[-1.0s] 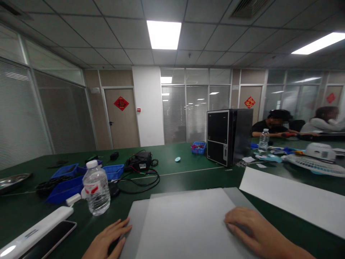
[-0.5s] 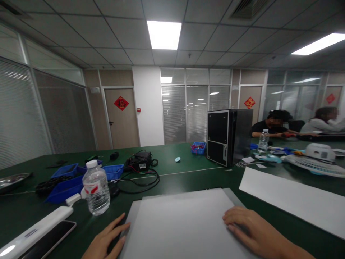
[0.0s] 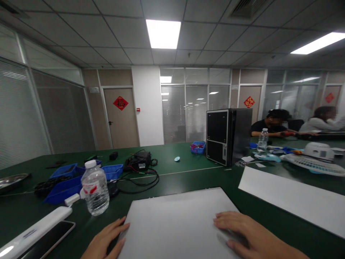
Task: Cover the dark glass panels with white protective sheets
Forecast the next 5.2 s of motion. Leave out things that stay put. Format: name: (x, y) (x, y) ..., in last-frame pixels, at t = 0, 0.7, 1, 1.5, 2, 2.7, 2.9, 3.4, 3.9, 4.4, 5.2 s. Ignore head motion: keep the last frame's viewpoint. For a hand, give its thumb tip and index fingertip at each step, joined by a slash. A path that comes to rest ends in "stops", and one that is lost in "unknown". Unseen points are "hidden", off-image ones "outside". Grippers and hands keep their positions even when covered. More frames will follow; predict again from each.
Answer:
opaque white sheet: (294, 199) (291, 200) (290, 199) (246, 214) (205, 221) (183, 223) stops
translucent plastic sheet: hidden hidden hidden (298, 199) (298, 199) (298, 199) (298, 199) (293, 206) (294, 207) (296, 209) (229, 208)
right hand: (232, 244)/(217, 224) (255, 202)/(251, 201) (257, 201)/(254, 202) (233, 220)/(226, 213) (235, 214)/(228, 208) (229, 225)/(224, 228) (239, 206)/(234, 201) (251, 204)/(250, 202) unknown

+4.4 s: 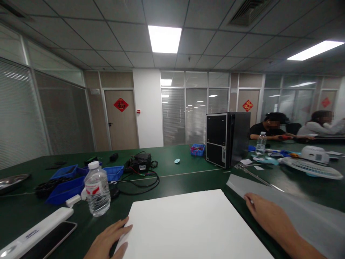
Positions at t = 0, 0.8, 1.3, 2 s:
translucent plastic sheet: (288, 208) (227, 207) (196, 218) (185, 221)
right hand: (247, 200)/(245, 203) (235, 211)/(228, 208) (235, 207)/(228, 196) (232, 230)/(223, 220)

